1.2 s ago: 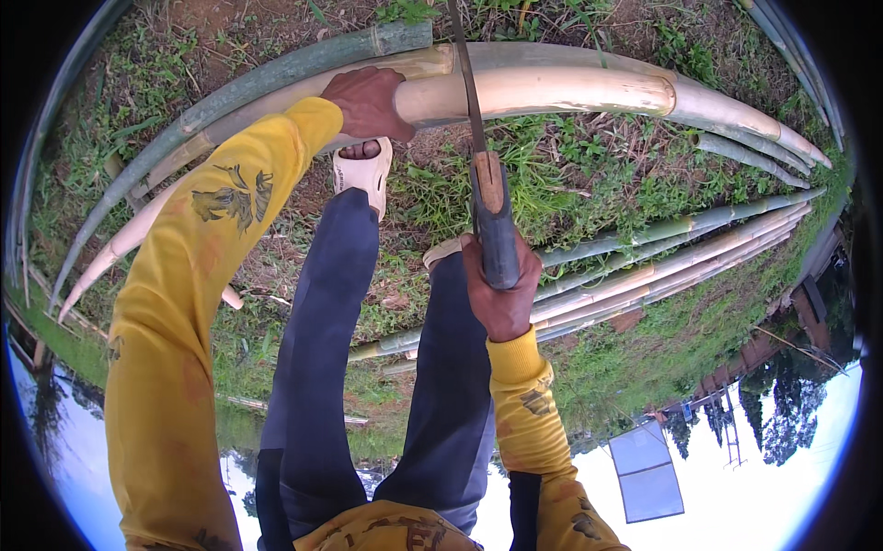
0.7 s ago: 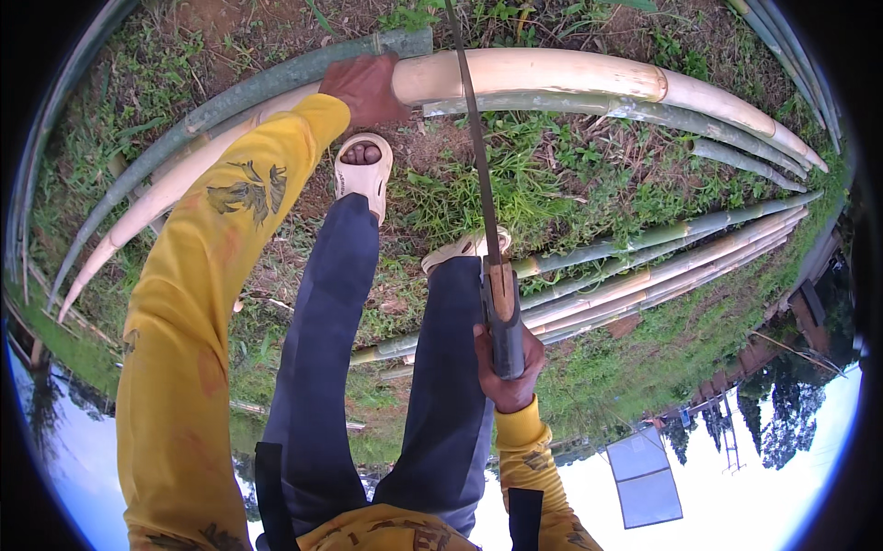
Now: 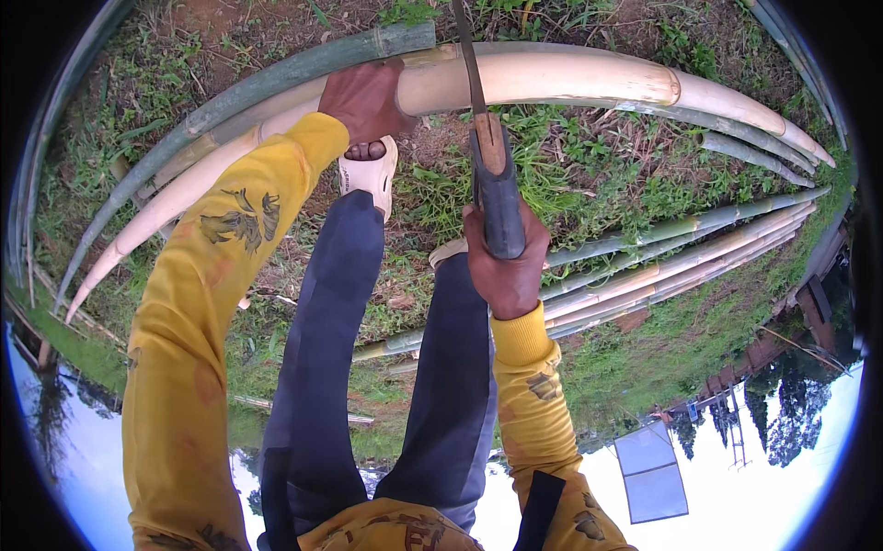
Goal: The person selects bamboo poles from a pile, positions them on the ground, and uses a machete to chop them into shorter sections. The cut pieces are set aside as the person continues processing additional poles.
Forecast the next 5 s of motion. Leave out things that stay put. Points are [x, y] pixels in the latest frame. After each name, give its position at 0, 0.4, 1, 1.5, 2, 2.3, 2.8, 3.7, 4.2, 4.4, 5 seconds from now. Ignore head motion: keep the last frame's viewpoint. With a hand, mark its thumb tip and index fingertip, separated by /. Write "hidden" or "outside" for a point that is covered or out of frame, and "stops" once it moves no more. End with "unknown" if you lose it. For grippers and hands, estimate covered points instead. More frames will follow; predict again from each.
hand saw with black handle: [481, 117] [485, 126] [484, 168] [613, 233] [553, 164] [571, 153] stops
pale bamboo section with a green streak: [676, 88] [674, 92] [627, 31] stops
long pale peeled bamboo pole: [186, 190] [185, 190] [171, 192] [196, 180] [215, 177] [220, 155] [203, 149] [247, 116] stops
green bamboo pole with white mottling: [662, 113] [662, 113] [662, 113] [662, 113] [662, 113] [655, 100] [703, 154] [716, 372] [677, 358] [654, 336] [668, 291]
left hand: [402, 119]/[387, 73] [406, 119]/[388, 75] [384, 107]/[371, 62] [384, 107]/[377, 66] [365, 125]/[367, 79] [362, 115]/[363, 69] [355, 104]/[355, 56] [653, 335]/[629, 328] [622, 358]/[600, 333] [621, 348]/[621, 315] [324, 197]/[301, 170]
right hand: [468, 261]/[474, 245] [478, 236]/[483, 219] [486, 270]/[496, 259] [562, 291]/[564, 292] [486, 215]/[506, 190] [465, 100]/[459, 97] [469, 141]/[476, 141] [466, 443]/[486, 443] [434, 406]/[448, 406] [493, 379]/[507, 385] [501, 281]/[511, 275]

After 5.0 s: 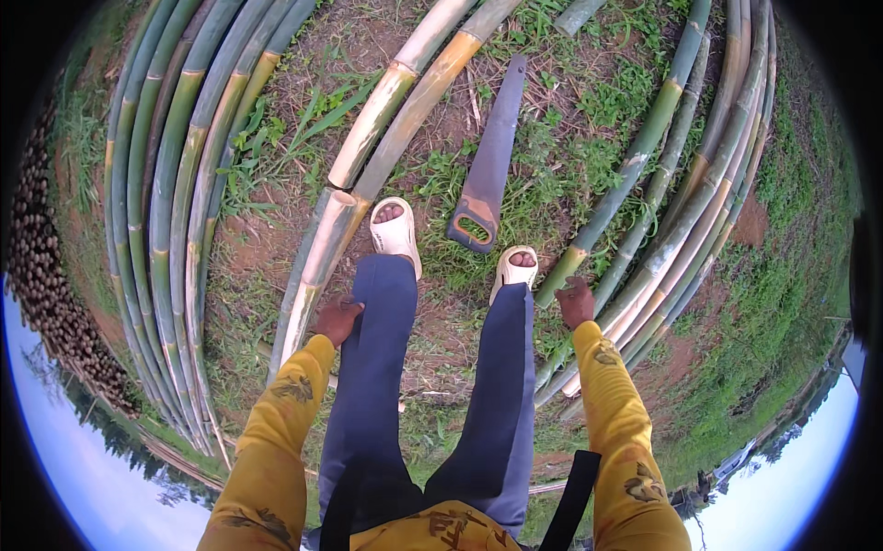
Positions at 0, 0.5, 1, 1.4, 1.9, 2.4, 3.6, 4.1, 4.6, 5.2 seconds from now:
pale bamboo section with a green streak: [414, 55] [414, 55] [407, 56] [405, 44] [756, 182] [805, 253] [812, 315] [743, 272] [751, 309] [751, 309]
left hand: [362, 306]/[350, 298] [338, 331]/[336, 326] [357, 332]/[357, 327] [345, 336]/[343, 329] [380, 253]/[379, 244] [707, 254]/[677, 243] [715, 297]/[701, 258] [374, 249]/[358, 223] [621, 472]/[624, 457] unknown
right hand: [556, 291]/[568, 280] [392, 157]/[427, 155] [364, 143]/[402, 148] [354, 155]/[387, 148] [622, 373]/[652, 360] [515, 515]/[540, 504] [530, 439]/[550, 434] [551, 366]/[570, 359] [562, 403]/[560, 402] [563, 445]/[565, 437]

